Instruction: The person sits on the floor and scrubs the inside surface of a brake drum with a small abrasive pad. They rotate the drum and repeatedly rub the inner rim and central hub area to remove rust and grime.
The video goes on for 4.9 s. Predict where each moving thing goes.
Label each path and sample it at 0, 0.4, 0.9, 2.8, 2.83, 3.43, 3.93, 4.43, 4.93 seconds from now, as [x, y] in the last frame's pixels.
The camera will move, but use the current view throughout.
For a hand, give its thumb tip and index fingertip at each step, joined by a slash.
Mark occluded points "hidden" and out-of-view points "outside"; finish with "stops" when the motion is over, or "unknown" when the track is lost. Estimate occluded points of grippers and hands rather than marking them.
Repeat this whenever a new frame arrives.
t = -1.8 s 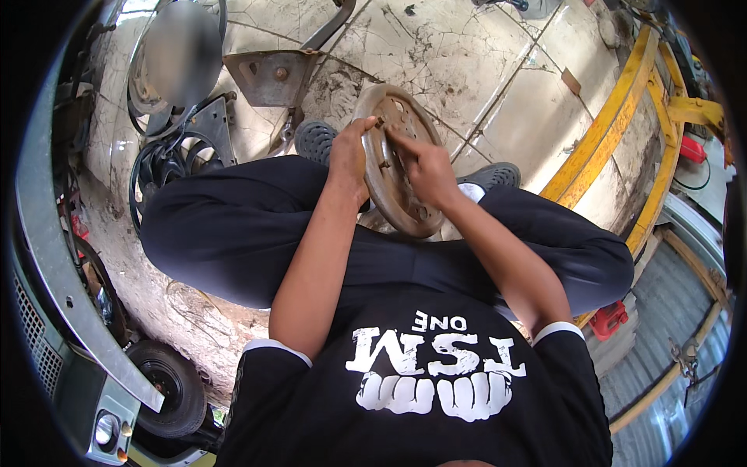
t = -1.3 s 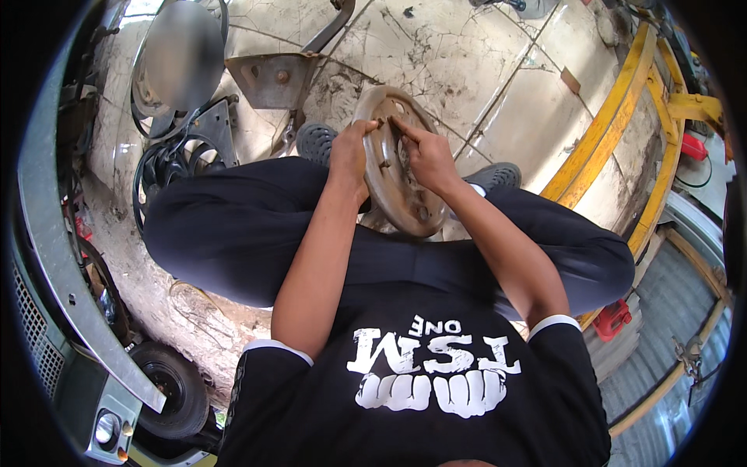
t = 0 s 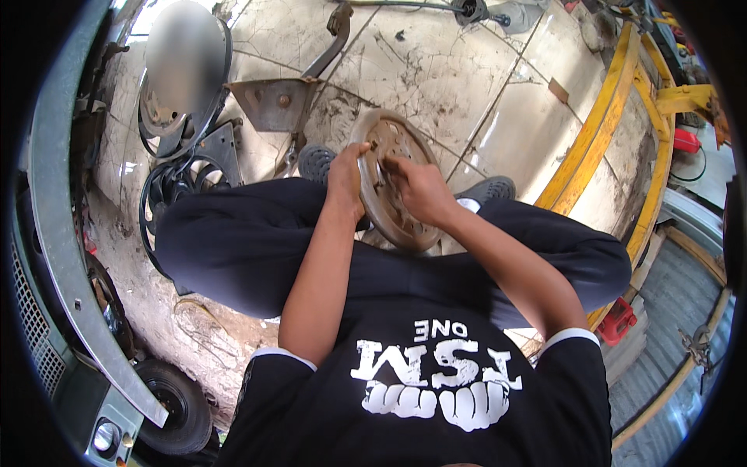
rusty round metal brake plate: [396, 180] [397, 181] [400, 176] [396, 181] [397, 182] [398, 181] [409, 170] [415, 166] [409, 164]
folded brown sandpaper piece: [386, 165] [386, 155] [392, 162] [385, 154] [386, 153] [391, 145] [431, 129] [440, 127] [418, 137]
left hand: [364, 143]/[377, 143] [364, 143]/[377, 143] [373, 137]/[386, 137] [359, 151]/[369, 150] [359, 151]/[368, 150] [361, 147]/[370, 147] [387, 147]/[391, 140] [403, 144]/[407, 140] [375, 132]/[376, 135]
right hand: [395, 166]/[388, 151] [397, 164]/[387, 147] [405, 177]/[392, 149] [398, 159]/[383, 138] [398, 162]/[383, 140] [405, 157]/[387, 138] [430, 135]/[431, 125] [442, 133]/[437, 118] [406, 137]/[409, 138]

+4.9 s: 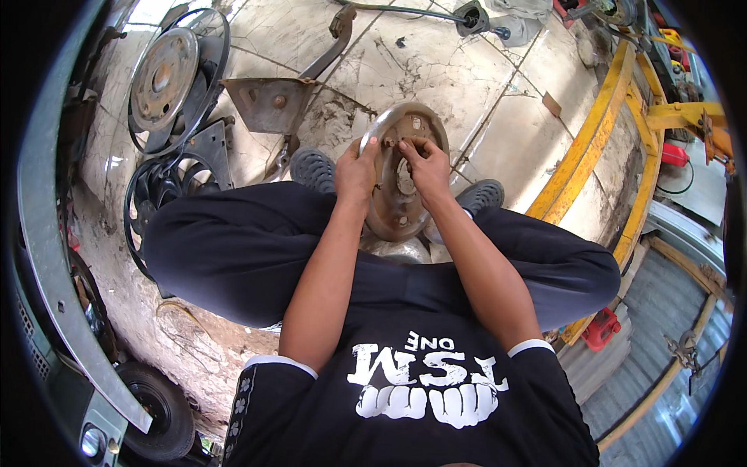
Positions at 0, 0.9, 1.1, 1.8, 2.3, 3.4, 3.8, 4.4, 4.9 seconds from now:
rusty round metal brake plate: [404, 172] [400, 173] [400, 174] [398, 176] [398, 178] [416, 163] [435, 153] [461, 157] [457, 162]
folded brown sandpaper piece: [413, 145] [403, 160] [403, 170] [403, 164] [401, 167] [527, 143] [504, 144] [502, 160] [501, 149]
left hand: [372, 139]/[372, 141] [365, 138]/[366, 143] [359, 144]/[363, 148] [358, 146]/[360, 149] [356, 149]/[356, 152] [395, 151]/[381, 152] [419, 143]/[406, 140] [466, 178]/[450, 151] [465, 148]/[441, 125]
right hand: [401, 145]/[404, 146] [393, 152]/[399, 155] [388, 165]/[395, 169] [385, 159]/[391, 162] [383, 163]/[390, 164] [526, 127]/[519, 129] [506, 129]/[502, 128] [515, 135]/[508, 133] [517, 135]/[504, 129]

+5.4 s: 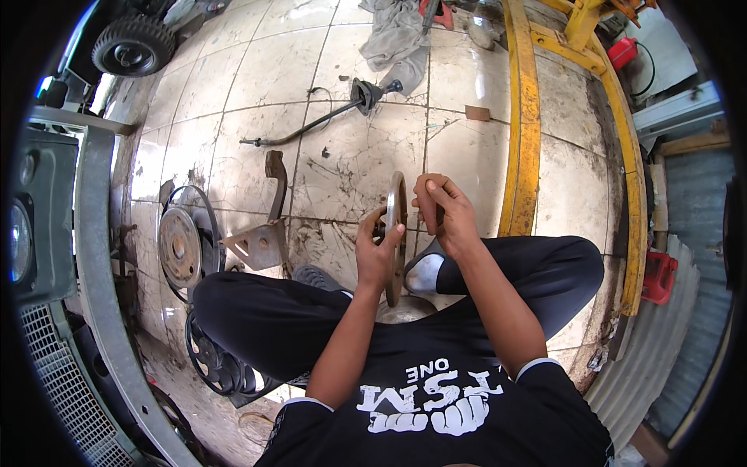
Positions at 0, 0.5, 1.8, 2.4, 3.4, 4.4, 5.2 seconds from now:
rusty round metal brake plate: [396, 237] [383, 239] [363, 262] [357, 265] stops
folded brown sandpaper piece: [427, 202] [421, 197] [347, 238] [336, 235] [337, 234] [364, 221] [344, 235]
left hand: [399, 227]/[384, 213] [352, 214]/[369, 213] [319, 253]/[338, 243] [315, 256]/[331, 248] [317, 251]/[332, 244] stops
right hand: [430, 182]/[422, 179] [417, 195]/[413, 194] [342, 252]/[336, 240] [338, 249]/[333, 240] [339, 245]/[334, 238] [359, 224]/[361, 222] [337, 241]/[339, 233]

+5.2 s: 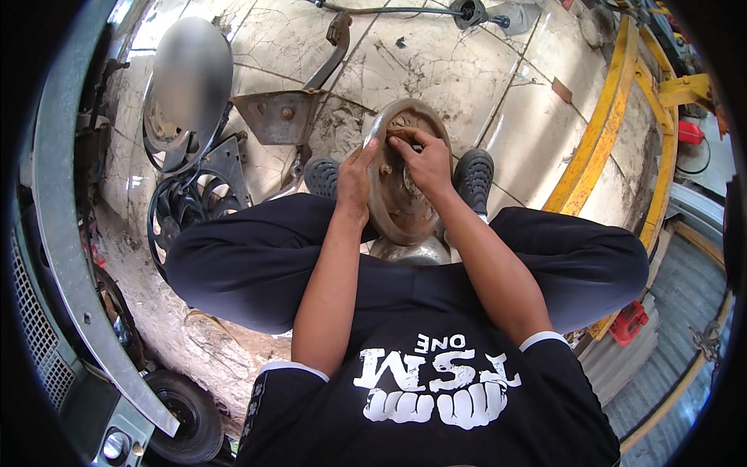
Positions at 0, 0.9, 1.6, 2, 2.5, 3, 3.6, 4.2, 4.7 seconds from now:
rusty round metal brake plate: [407, 172] [409, 172] [409, 169] [431, 169] [401, 163] [385, 153] [395, 155] [406, 156] [401, 158]
folded brown sandpaper piece: [402, 137] [401, 155] [418, 145] [480, 146] [470, 150] [404, 186] [432, 149] [405, 150] [389, 164]
left hand: [371, 140]/[383, 139] [369, 143]/[388, 144] [373, 141]/[390, 143] [436, 155]/[432, 148] [401, 179]/[397, 156] [318, 144]/[352, 142] [345, 132]/[370, 132] [368, 135]/[394, 131] [353, 132]/[386, 128]
right hand: [392, 139]/[395, 132] [386, 151]/[397, 149] [427, 120]/[429, 126] [494, 125]/[490, 122] [487, 131]/[484, 125] [395, 179]/[396, 167] [433, 131]/[438, 124] [406, 155]/[407, 140] [387, 178]/[374, 154]

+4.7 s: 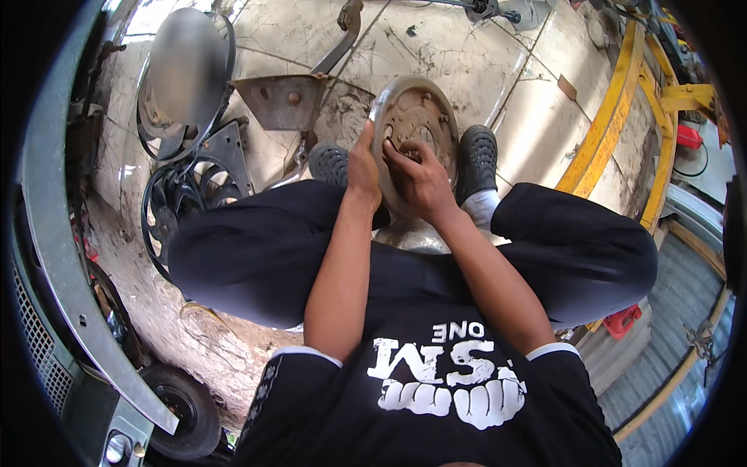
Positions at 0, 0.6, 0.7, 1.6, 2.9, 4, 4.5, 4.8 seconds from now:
folded brown sandpaper piece: [403, 155] [399, 162] [399, 175] [401, 181] [421, 193] [421, 188] [434, 160] [465, 147]
left hand: [366, 122]/[398, 119] [361, 128]/[393, 126] [358, 130]/[391, 127] [360, 131]/[389, 129] [399, 157]/[407, 162] [392, 155]/[404, 158] [420, 151]/[415, 143] [417, 166]/[417, 138]
right hand: [400, 170]/[388, 145] [399, 185]/[384, 154] [401, 198]/[385, 169] [400, 199]/[392, 167] [418, 206]/[412, 194] [427, 197]/[418, 182] [437, 170]/[430, 156] [467, 151]/[464, 136]

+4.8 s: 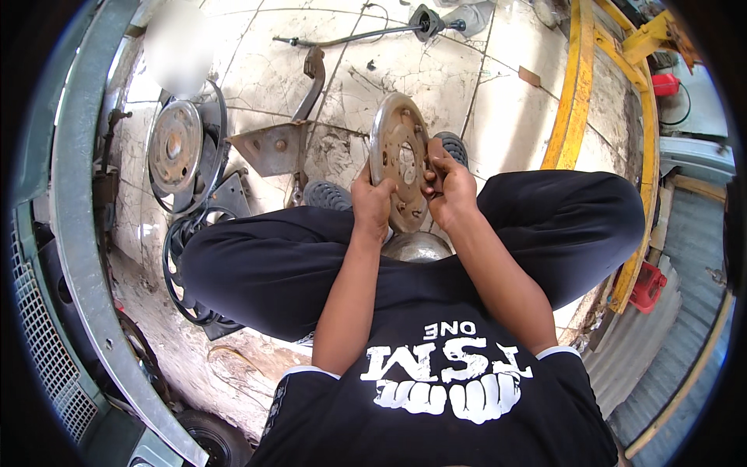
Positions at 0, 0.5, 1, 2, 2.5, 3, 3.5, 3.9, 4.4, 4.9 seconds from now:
rusty round metal brake plate: [400, 162] [385, 134] [394, 152] [397, 154] [399, 151] [398, 152] [398, 149] [402, 143] [411, 133] [391, 160]
folded brown sandpaper piece: [434, 155] [414, 152] [455, 134] [454, 157] [429, 159] [428, 152] [427, 156] [423, 148] [430, 154] [430, 163]
left hand: [392, 182]/[389, 157] [398, 191]/[383, 169] [391, 139]/[372, 103] [396, 119]/[402, 100] [423, 137]/[418, 127] [421, 139]/[413, 129] [425, 142]/[415, 135] [424, 153]/[421, 135] [434, 147]/[427, 136] [397, 129]/[390, 118]
right hand: [436, 159]/[432, 146] [423, 154]/[408, 145] [470, 126]/[453, 118] [458, 146]/[455, 140] [423, 152]/[428, 145] [441, 147]/[434, 136] [441, 150]/[436, 143] [430, 153]/[424, 144] [434, 150]/[432, 140] [438, 152]/[428, 142]

